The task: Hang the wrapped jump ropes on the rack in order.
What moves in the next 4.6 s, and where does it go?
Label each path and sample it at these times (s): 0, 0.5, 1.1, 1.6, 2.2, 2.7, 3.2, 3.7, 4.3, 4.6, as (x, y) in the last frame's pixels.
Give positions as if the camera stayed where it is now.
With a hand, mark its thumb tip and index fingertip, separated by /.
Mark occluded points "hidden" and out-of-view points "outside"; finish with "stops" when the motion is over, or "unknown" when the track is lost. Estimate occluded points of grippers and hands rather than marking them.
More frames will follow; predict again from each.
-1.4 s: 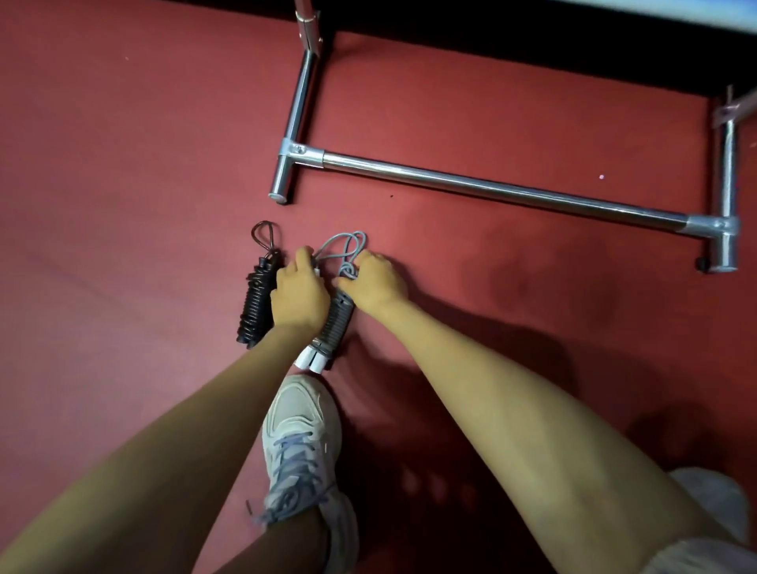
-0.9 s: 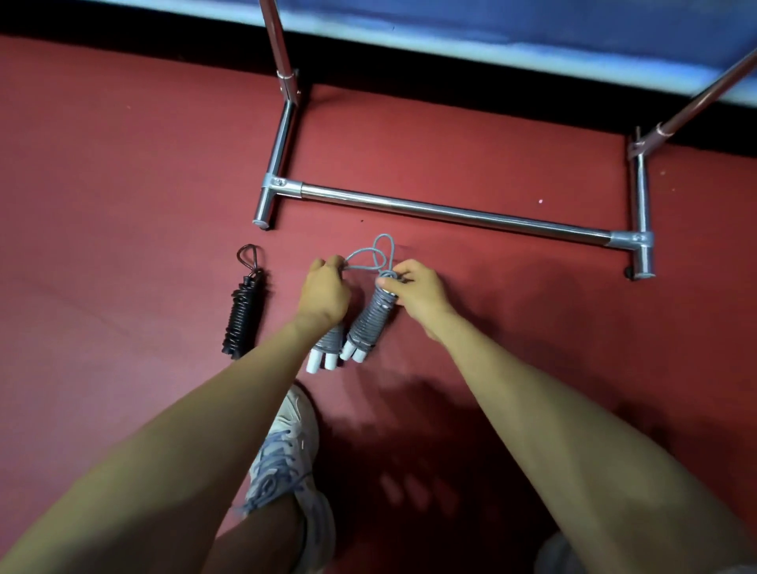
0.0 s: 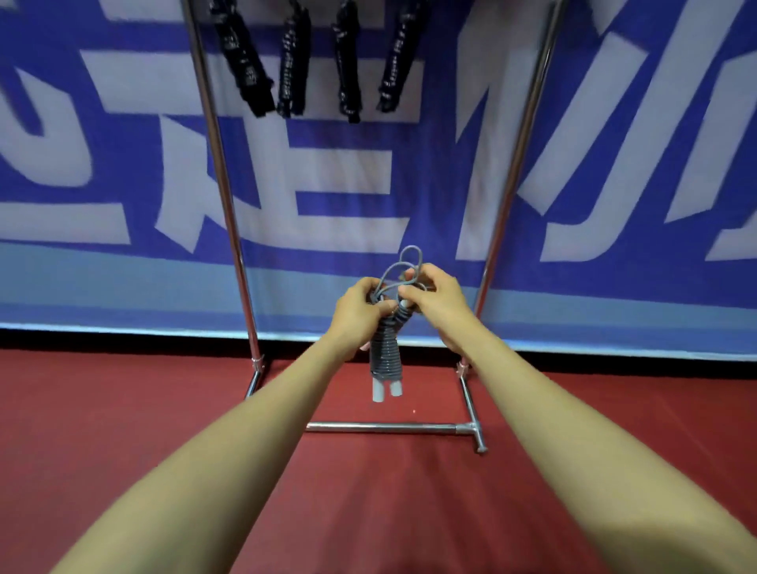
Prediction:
gray wrapped jump rope with white handles: (400, 317) (465, 172) (473, 67) (460, 74) (453, 72) stops
gray wrapped jump rope with white handles: (384, 349) (390, 196) (402, 106) (418, 98) (457, 104) (504, 77) (506, 92) (504, 72) (503, 94) (503, 94)
left hand: (393, 303)/(390, 292) (408, 138)/(403, 120) (409, 26)/(402, 17) (429, 22)/(420, 14) (469, 33)/(459, 29) (521, 38)/outside (521, 56)/(504, 20) (463, 136)/(457, 110) (306, 374)/(303, 349) (266, 448)/(260, 431)
right hand: (400, 292)/(403, 283) (465, 97)/(469, 82) outside (468, 4)/outside outside outside outside (520, 66)/(513, 28) (388, 335)/(368, 306) (327, 410)/(315, 389)

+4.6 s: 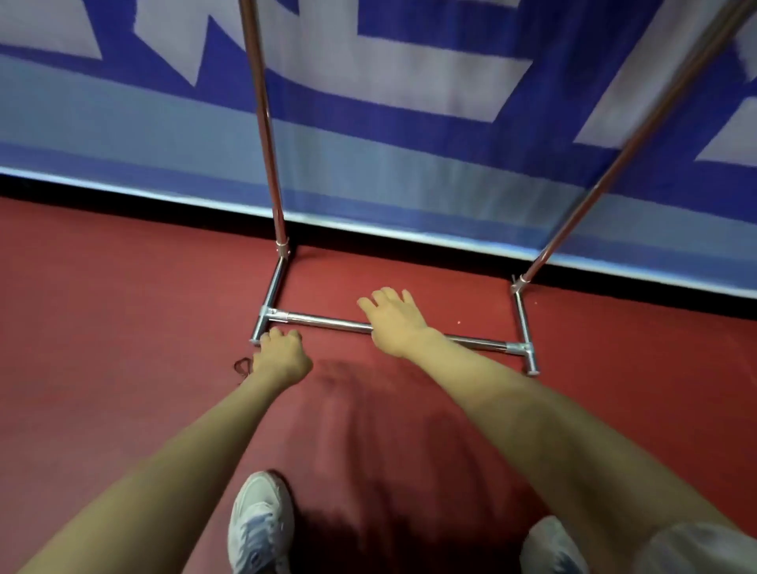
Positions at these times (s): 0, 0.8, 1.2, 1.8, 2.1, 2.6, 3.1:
black wrapped jump rope: hidden (273, 394) (345, 364) (558, 229) outside outside outside
left hand: (304, 359)/(295, 337) (272, 396)/(264, 384) (351, 372)/(341, 352) (569, 233)/(556, 198) outside unknown
right hand: (380, 325)/(364, 297) (288, 363)/(293, 360) (348, 333)/(347, 334) (581, 153)/(588, 157) outside unknown

